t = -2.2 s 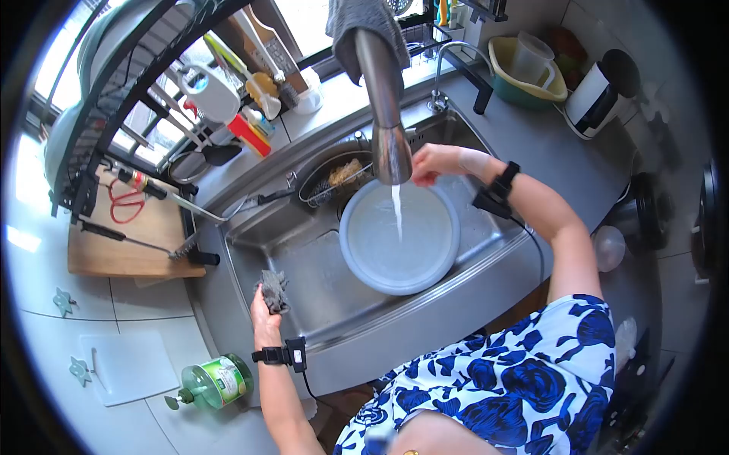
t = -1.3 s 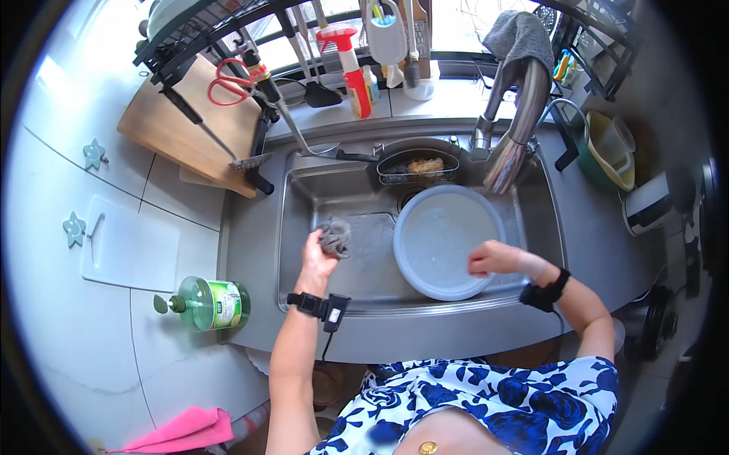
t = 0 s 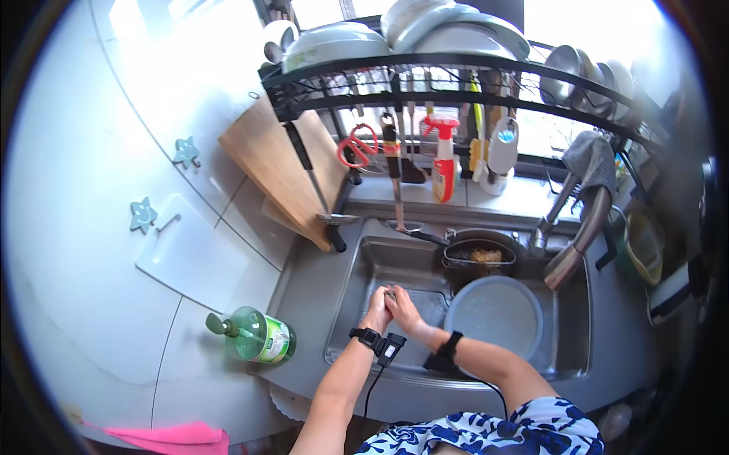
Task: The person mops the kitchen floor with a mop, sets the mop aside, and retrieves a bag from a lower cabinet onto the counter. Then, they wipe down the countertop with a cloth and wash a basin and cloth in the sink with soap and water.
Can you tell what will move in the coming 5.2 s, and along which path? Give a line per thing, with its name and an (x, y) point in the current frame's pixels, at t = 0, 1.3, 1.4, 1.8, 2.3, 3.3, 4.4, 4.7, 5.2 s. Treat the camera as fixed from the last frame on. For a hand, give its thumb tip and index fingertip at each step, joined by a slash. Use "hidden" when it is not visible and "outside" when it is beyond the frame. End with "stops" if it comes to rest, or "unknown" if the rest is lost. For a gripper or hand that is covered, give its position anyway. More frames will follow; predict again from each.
gray dishcloth: (390, 297) (399, 300) (397, 296) (395, 303) (401, 299) (406, 300) (395, 304) (397, 293) (388, 286)
left hand: (387, 285)/(396, 287) (395, 298)/(392, 294) (389, 295)/(386, 294) (391, 291)/(391, 288) (378, 293)/(373, 296) (384, 292)/(387, 297) (403, 308)/(410, 302) (407, 302)/(407, 299) (397, 298)/(398, 298)
right hand: (387, 296)/(391, 290) (402, 289)/(399, 286) (410, 294)/(406, 286) (404, 300)/(400, 291) (421, 286)/(424, 284) (403, 307)/(410, 299) (392, 298)/(394, 294) (390, 282)/(396, 280) (398, 285)/(392, 276)

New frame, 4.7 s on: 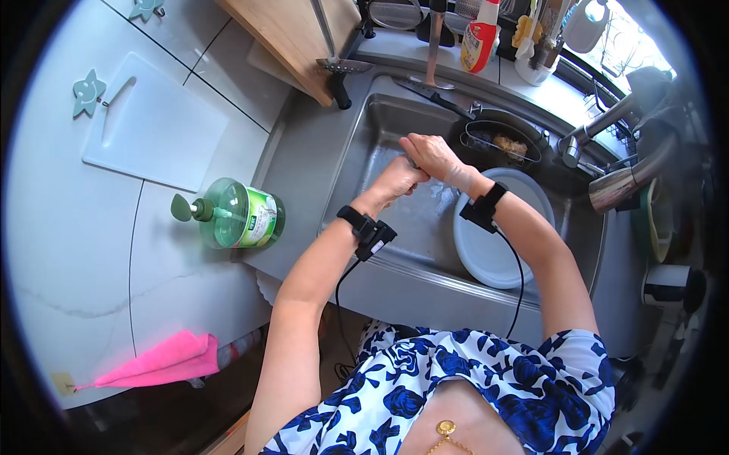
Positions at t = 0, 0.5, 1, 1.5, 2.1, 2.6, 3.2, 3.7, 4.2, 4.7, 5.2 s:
gray dishcloth: (412, 164) (402, 154) (411, 177) (411, 159) (418, 168) (390, 152) (387, 168) (414, 176) (422, 183) (422, 186) (432, 190)
left hand: (425, 178)/(424, 174) (412, 170)/(412, 171) (425, 180)/(418, 182) (416, 167)/(412, 162) (412, 165)/(411, 161) (399, 162)/(373, 152) (397, 154)/(394, 164) (422, 166)/(420, 171) (426, 170)/(428, 175) (424, 181)/(421, 179) (433, 182)/(431, 183)
right hand: (406, 149)/(412, 148) (416, 154)/(408, 143) (416, 169)/(419, 160) (416, 158)/(415, 152) (415, 178)/(417, 167) (419, 150)/(418, 141) (429, 167)/(427, 173) (519, 204)/(513, 206) (454, 172)/(446, 177) (515, 210)/(512, 212) (494, 184)/(489, 182)

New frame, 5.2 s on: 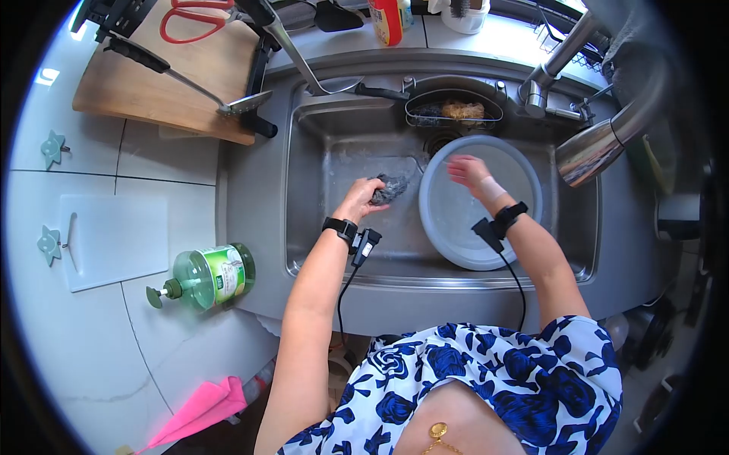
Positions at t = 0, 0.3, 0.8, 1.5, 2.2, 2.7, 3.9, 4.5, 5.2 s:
gray dishcloth: (386, 189) (383, 188) (382, 190) (379, 185) (361, 190) (366, 185) (360, 174) (376, 191) (383, 185)
left hand: (383, 181)/(384, 181) (378, 182)/(378, 179) (375, 179)/(376, 178) (371, 181)/(372, 173) (343, 185)/(340, 177) (357, 186)/(356, 180) (352, 168)/(360, 158) (370, 170)/(376, 168) (371, 165)/(374, 161)
right hand: (454, 160)/(449, 159) (491, 174)/(488, 178) (457, 165)/(454, 166) (385, 180)/(382, 173) (376, 177)/(375, 172) (373, 178)/(369, 173) (477, 166)/(476, 170) (411, 162)/(402, 166) (422, 166)/(414, 171)

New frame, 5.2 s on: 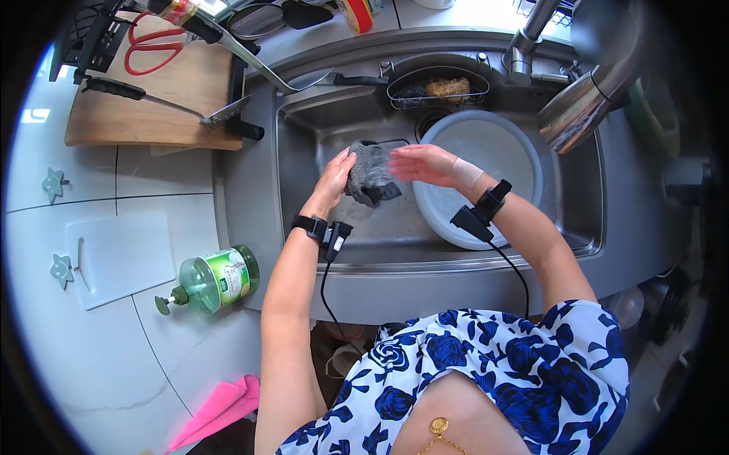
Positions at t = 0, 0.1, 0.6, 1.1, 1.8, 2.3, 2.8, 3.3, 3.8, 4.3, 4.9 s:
gray dishcloth: (371, 173) (368, 176) (366, 149) (359, 161) (369, 182) (362, 170) (366, 173) (348, 173) (326, 171) (310, 202) (315, 191)
left hand: (355, 154)/(360, 149) (354, 154)/(357, 148) (344, 159)/(348, 147) (341, 169)/(345, 140) (340, 179)/(351, 175) (343, 188)/(353, 151) (350, 185)/(363, 147) (329, 178)/(333, 176) (305, 169)/(317, 164) (268, 186)/(311, 169) (324, 192)/(325, 190)
right hand: (407, 149)/(400, 154) (421, 146)/(417, 149) (468, 153)/(467, 154) (463, 152)/(458, 159) (484, 154)/(483, 159) (435, 151)/(433, 149) (393, 157)/(389, 158) (342, 181)/(349, 171) (324, 149)/(320, 155) (305, 197)/(287, 190) (312, 178)/(297, 174)

